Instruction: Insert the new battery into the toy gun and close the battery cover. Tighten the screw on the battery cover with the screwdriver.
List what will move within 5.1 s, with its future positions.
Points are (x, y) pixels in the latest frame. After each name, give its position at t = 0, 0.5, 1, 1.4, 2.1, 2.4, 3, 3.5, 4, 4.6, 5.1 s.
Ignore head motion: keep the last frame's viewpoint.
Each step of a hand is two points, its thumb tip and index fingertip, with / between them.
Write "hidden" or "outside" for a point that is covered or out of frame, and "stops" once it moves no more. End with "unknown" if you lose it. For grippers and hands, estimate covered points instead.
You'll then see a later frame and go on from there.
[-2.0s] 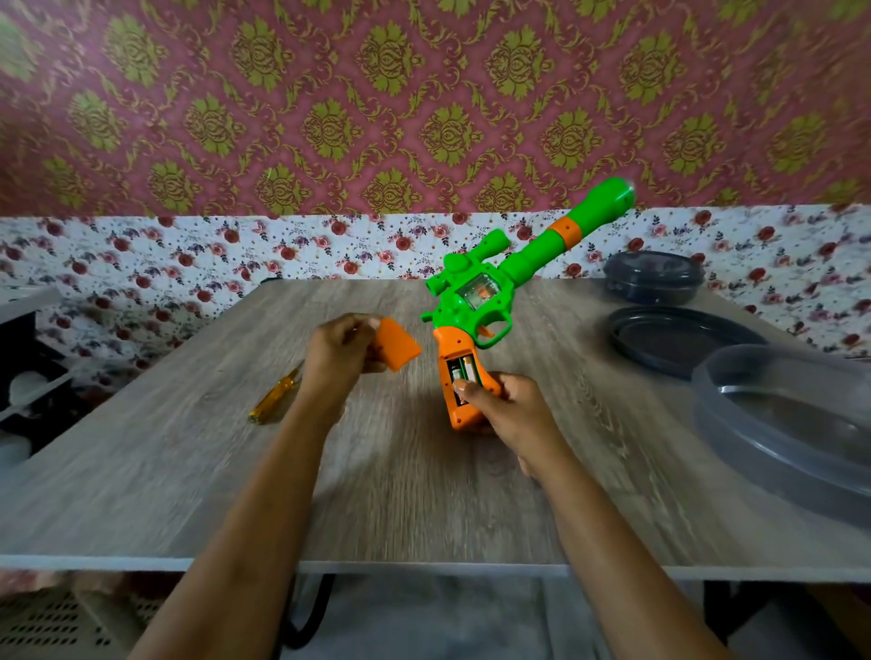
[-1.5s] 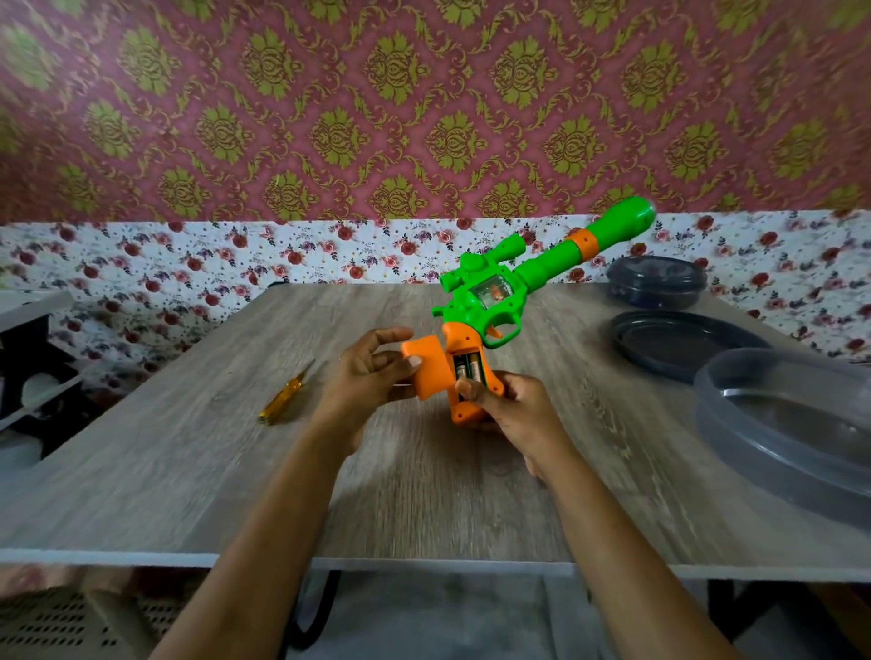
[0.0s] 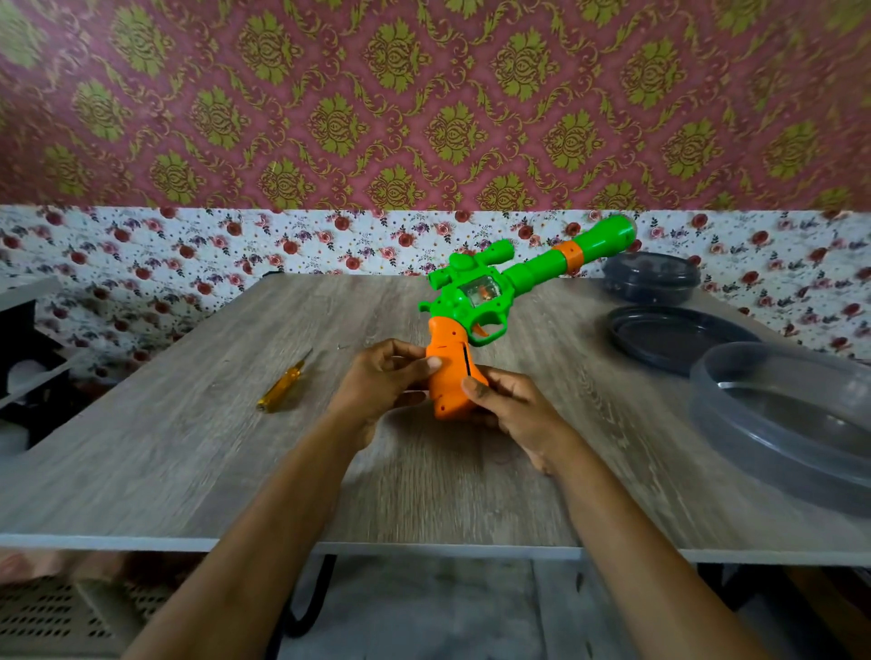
green and orange toy gun: (487, 291) (511, 295) (519, 302) (526, 317) (519, 313) (515, 313) (517, 315) (522, 318) (523, 315) (667, 263) (664, 278)
orange battery cover: (450, 373) (456, 373) (456, 371) (461, 378) (460, 388) (458, 386) (459, 384) (462, 381) (460, 384) (601, 327) (606, 343)
left hand: (438, 358)/(429, 355) (444, 356)/(453, 362) (446, 374)/(452, 360) (451, 383)/(457, 369) (315, 333)/(332, 323) (334, 341)/(343, 340) (388, 342)/(403, 344) (405, 369)/(413, 367) (407, 376)/(423, 372) (497, 328)/(502, 328) (532, 336)/(524, 336)
right hand: (459, 380)/(447, 377) (451, 395)/(446, 376) (460, 378)/(450, 372) (459, 369)/(459, 363) (457, 368)/(457, 353) (456, 367)/(456, 353) (456, 369)/(456, 357) (460, 365)/(459, 357) (458, 372)/(460, 362) (595, 313)/(597, 311) (595, 331)/(602, 329)

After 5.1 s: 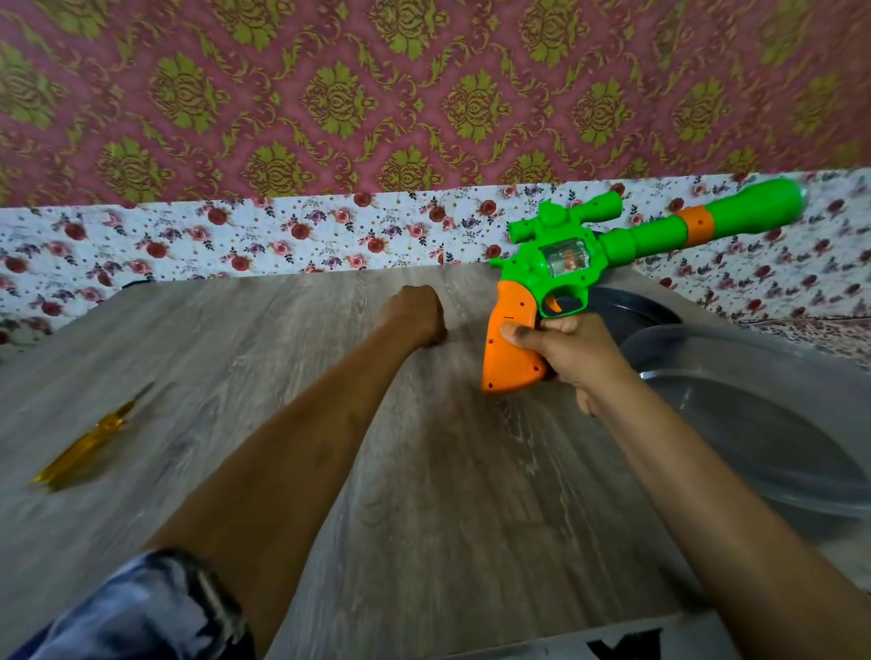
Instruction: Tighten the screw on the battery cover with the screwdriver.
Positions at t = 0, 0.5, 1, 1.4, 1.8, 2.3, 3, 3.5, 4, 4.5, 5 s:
green and orange toy gun: (569, 259) (568, 274) (516, 291) (460, 293) (435, 299) (427, 306) (424, 311) (420, 313) (422, 319) (390, 321) (408, 282)
orange battery cover: (512, 342) (505, 355) (454, 377) (402, 385) (381, 393) (372, 397) (371, 400) (370, 401) (372, 399) (352, 416) (365, 383)
yellow screwdriver: (90, 442) (90, 442) (90, 442) (90, 442) (90, 442) (90, 442) (90, 442) (90, 442) (90, 442) (98, 427) (185, 315)
left hand: (440, 336)/(430, 337) (451, 342)/(431, 334) (398, 365)/(385, 364) (335, 366)/(331, 369) (342, 383)/(346, 384) (347, 389)/(349, 392) (343, 389)/(344, 394) (346, 395)/(337, 393) (302, 362)/(290, 372) (84, 441)/(70, 434) (186, 303)/(166, 289)
right hand: (499, 328)/(506, 326) (496, 340)/(500, 335) (444, 364)/(447, 348) (387, 369)/(391, 361) (367, 366)/(374, 368) (358, 375)/(365, 380) (357, 378)/(363, 377) (356, 378)/(366, 374) (363, 380)/(373, 376) (339, 402)/(347, 387) (360, 378)/(359, 364)

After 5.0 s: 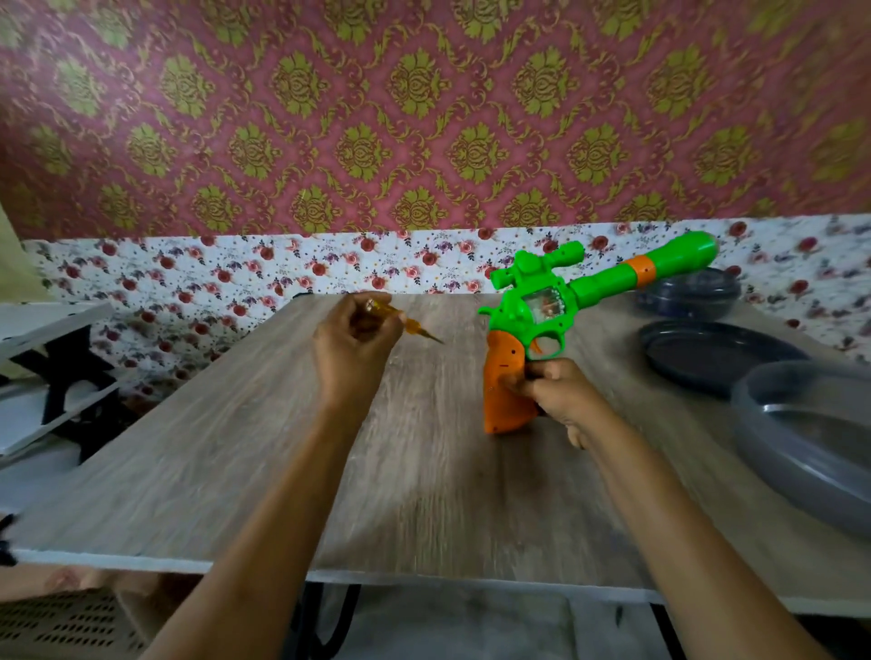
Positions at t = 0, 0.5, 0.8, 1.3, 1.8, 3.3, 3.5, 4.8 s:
green and orange toy gun: (547, 306) (566, 309) (559, 315) (558, 314) stops
yellow screwdriver: (399, 320) (458, 347) (458, 349) (459, 347) (458, 348) (467, 357) (468, 349) (467, 347)
left hand: (400, 311)/(390, 301) (461, 343)/(454, 312) (457, 343)/(446, 311) (454, 341)/(443, 307) (454, 341)/(445, 309) (455, 341)/(459, 329) (448, 340)/(452, 309) (446, 337)/(445, 301)

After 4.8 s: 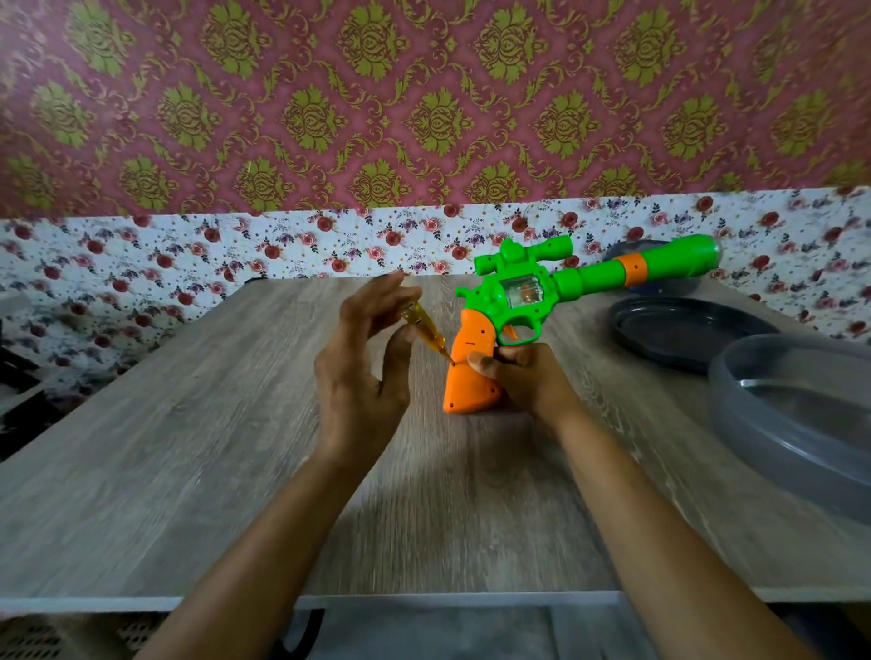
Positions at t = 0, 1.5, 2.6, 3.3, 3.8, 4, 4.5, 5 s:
left hand: (405, 319)/(401, 277) (422, 327)/(417, 283) (420, 326)/(422, 294) (430, 325)/(429, 299) (429, 325)/(425, 294) (403, 320)/(409, 279) (401, 317)/(407, 279) (411, 320)/(413, 282)

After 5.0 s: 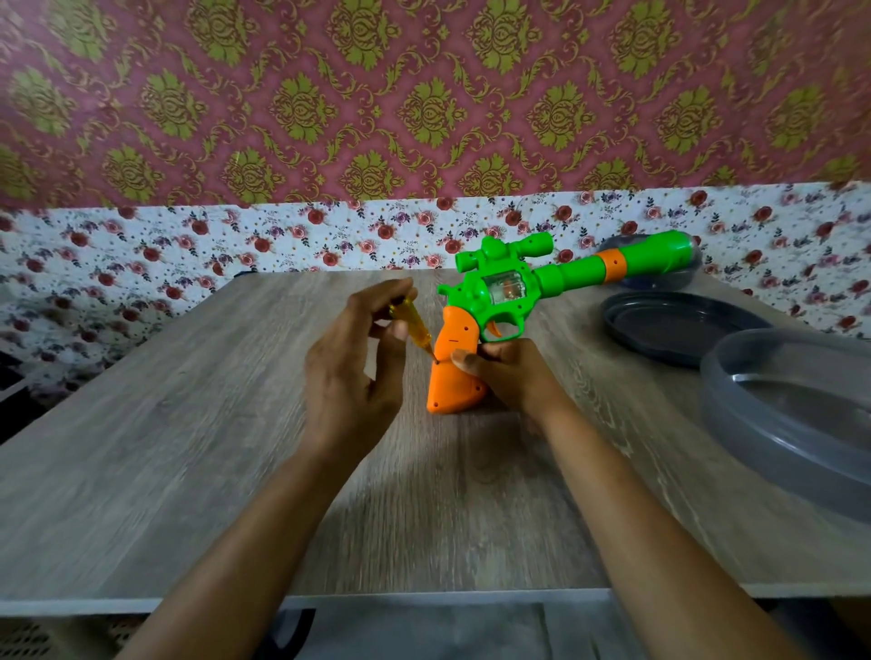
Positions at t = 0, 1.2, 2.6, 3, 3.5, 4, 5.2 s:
left hand: (399, 314)/(401, 275) (409, 314)/(406, 284) (392, 310)/(408, 276) (400, 315)/(399, 268) (399, 311)/(408, 267) (392, 309)/(398, 272) (404, 313)/(421, 286)
right hand: (453, 355)/(452, 358) (452, 356)/(456, 365) (450, 353)/(453, 363) (450, 355)/(456, 376) (451, 355)/(457, 372) (447, 352)/(451, 365) (452, 351)/(451, 357)

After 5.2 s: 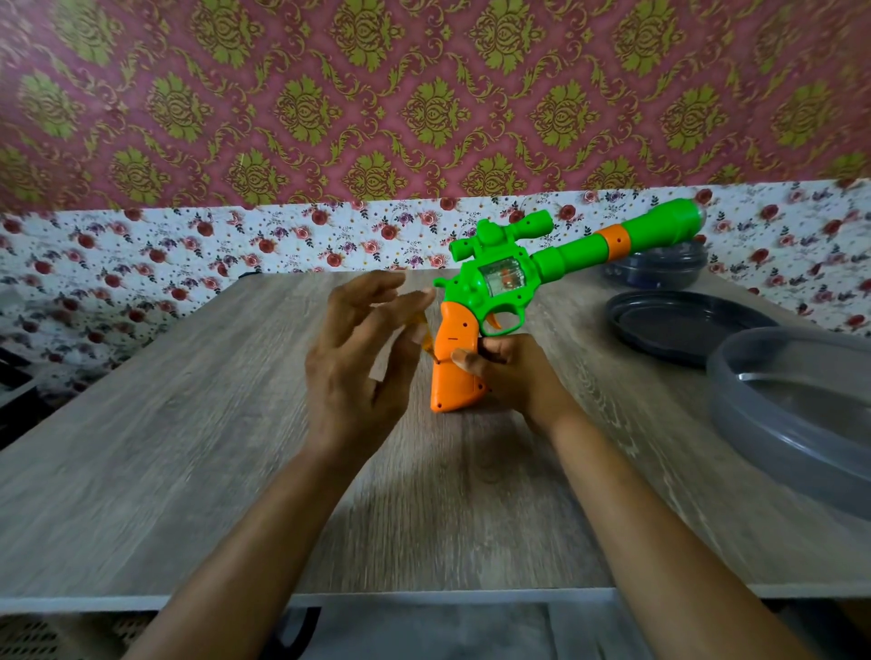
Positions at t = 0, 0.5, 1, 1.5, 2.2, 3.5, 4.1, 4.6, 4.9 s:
green and orange toy gun: (505, 276) (504, 277) (505, 277) (505, 277) (505, 277) (492, 290) (445, 321) (430, 342) (427, 345)
orange battery cover: (455, 362) (455, 361) (455, 361) (455, 361) (455, 362) (448, 369) (431, 402) (426, 409) (422, 414)
yellow screwdriver: (423, 335) (424, 327) (425, 337) (425, 339) (419, 325) hidden (381, 357) (376, 365) (372, 367)
left hand: (409, 312)/(425, 285) (407, 314)/(420, 282) (408, 311)/(421, 291) (409, 310)/(419, 289) (400, 308)/(406, 276) (334, 300)/(349, 268) (417, 341)/(390, 311) (408, 360)/(389, 343) (406, 365)/(385, 348)
right hand: (456, 351)/(455, 357) (456, 351)/(457, 364) (452, 353)/(454, 359) (454, 352)/(455, 360) (456, 352)/(461, 367) (446, 360)/(471, 380) (421, 388)/(423, 395) (417, 390)/(447, 417) (437, 379)/(441, 379)

